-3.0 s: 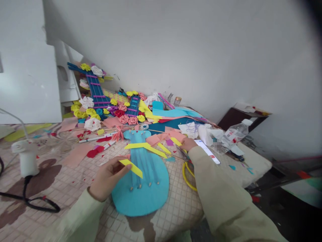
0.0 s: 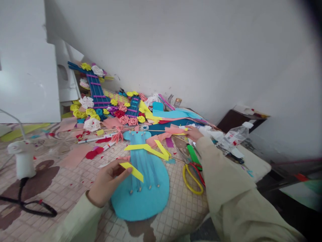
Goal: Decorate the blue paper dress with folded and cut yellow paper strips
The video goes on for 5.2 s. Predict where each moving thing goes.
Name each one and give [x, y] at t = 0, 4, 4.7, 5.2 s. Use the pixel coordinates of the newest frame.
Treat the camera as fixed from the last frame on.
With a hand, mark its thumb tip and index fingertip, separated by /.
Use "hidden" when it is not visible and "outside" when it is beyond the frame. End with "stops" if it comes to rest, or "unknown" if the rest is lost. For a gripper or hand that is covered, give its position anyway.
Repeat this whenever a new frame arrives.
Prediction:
right hand: [182, 129]/[181, 128] [188, 121]/[186, 121] [178, 122]/[177, 122] [146, 117]/[146, 117]

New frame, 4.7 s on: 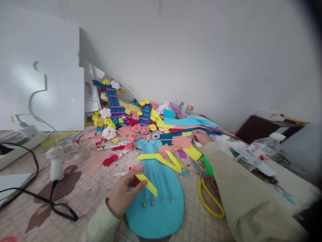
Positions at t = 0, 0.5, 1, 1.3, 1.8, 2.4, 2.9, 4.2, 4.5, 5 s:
folded yellow paper strip: [147, 184] [148, 185] [143, 182] [143, 180] [135, 169] [142, 172] [143, 174] [143, 174] [145, 177] [145, 178]
folded yellow paper strip: [173, 159] [173, 159] [173, 159] [173, 159] [173, 159] [173, 159] [173, 160] [159, 160] [157, 167] [150, 175]
left hand: [147, 181]/[146, 179] [147, 181]/[146, 180] [141, 178]/[143, 173] [142, 177]/[142, 175] [135, 168]/[133, 167] [136, 169]/[136, 168] [138, 170]/[137, 169] [138, 170]/[138, 170] [141, 172]/[141, 169] [142, 174]/[140, 169]
right hand: [191, 131]/[189, 131] [158, 126]/[157, 126] [88, 124]/[88, 124] [110, 119]/[107, 119] [153, 153]/[149, 150] [172, 154]/[171, 156] [173, 159]/[175, 162] [163, 162]/[162, 158] [156, 164]/[156, 161] [148, 173]/[149, 169]

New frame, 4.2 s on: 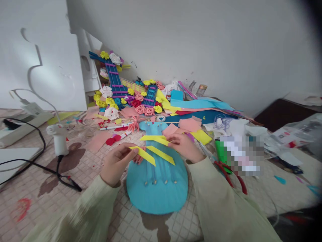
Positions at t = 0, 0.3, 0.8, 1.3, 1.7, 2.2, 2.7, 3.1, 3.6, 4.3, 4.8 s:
folded yellow paper strip: [144, 155] [146, 158] [146, 159] [145, 164] [144, 165] [143, 164] [141, 162] [142, 163] [143, 164] [116, 155] [113, 154]
folded yellow paper strip: [163, 141] [160, 148] [151, 156] [147, 164] [145, 165] [144, 164] [141, 162] [142, 163] [143, 164] [117, 155] [111, 154]
folded yellow paper strip: hidden hidden [172, 147] [172, 147] [172, 147] [172, 147] [166, 140] [174, 144] [161, 154] [166, 149] [152, 166]
folded yellow paper strip: [162, 155] [162, 155] [162, 155] [162, 155] [162, 155] [162, 155] [162, 155] [162, 155] [155, 155] [166, 154] [148, 169]
left hand: [139, 150]/[139, 150] [142, 152]/[142, 149] [143, 154]/[141, 149] [144, 155]/[141, 151] [144, 156]/[141, 153] [145, 157]/[142, 155] [141, 154]/[140, 153] [142, 154]/[140, 153] [143, 155]/[140, 153] [118, 145]/[116, 142] [145, 160]/[144, 162]
right hand: [167, 144]/[166, 140] [159, 145]/[159, 142] [150, 153]/[151, 150] [148, 159]/[147, 157] [146, 160]/[146, 158] [145, 161]/[145, 158] [166, 145]/[164, 144] [171, 143]/[175, 147] [158, 158]/[162, 157] [160, 149]/[158, 144] [143, 173]/[146, 166]

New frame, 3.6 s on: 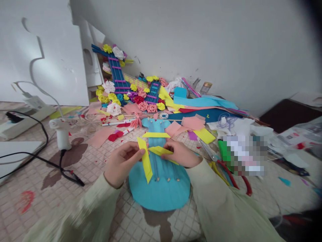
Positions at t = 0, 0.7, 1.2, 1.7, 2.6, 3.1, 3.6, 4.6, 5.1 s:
folded yellow paper strip: [146, 161] [119, 151] [115, 150] stops
folded yellow paper strip: [146, 161] [119, 151] [113, 150] stops
folded yellow paper strip: [164, 151] [170, 147] [157, 164] [158, 166] [157, 164] [157, 164] [159, 164] [150, 166] [150, 166]
folded yellow paper strip: [157, 152] [170, 152] [152, 166] [151, 166] stops
left hand: [147, 152]/[143, 150] [120, 142]/[118, 139] [148, 157]/[147, 159] [150, 157]/[150, 159] [151, 159]/[153, 163] [152, 159]/[153, 165] [153, 160]/[155, 164] [152, 157]/[152, 163] [151, 157]/[151, 163]
right hand: [161, 155]/[164, 154] [163, 146]/[161, 141] [147, 170]/[149, 163] [151, 159]/[153, 164] [153, 155]/[154, 154] [155, 153]/[154, 154] [155, 152]/[155, 154] [152, 158]/[152, 155] [152, 158]/[152, 156]

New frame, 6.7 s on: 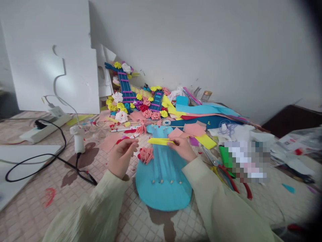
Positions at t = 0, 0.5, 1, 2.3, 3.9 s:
left hand: [137, 142]/[138, 142] [122, 136]/[123, 136] [127, 153]/[122, 153] [125, 153]/[124, 154] [126, 150]/[125, 155]
right hand: [168, 142]/[167, 143] [166, 142]/[167, 138] [176, 137]/[173, 137] [181, 143]/[178, 142] unknown

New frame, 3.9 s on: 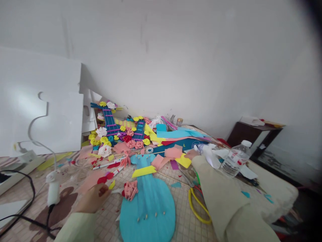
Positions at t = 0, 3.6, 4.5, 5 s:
folded yellow paper strip: [112, 186] [109, 184] [105, 193] [103, 198]
folded yellow paper strip: [112, 186] [109, 184] [105, 193] [103, 198]
long yellow paper sheet: [153, 136] [197, 133] [249, 141] outside
left hand: [111, 188]/[109, 195] [115, 179]/[116, 177] [108, 210]/[140, 174] outside

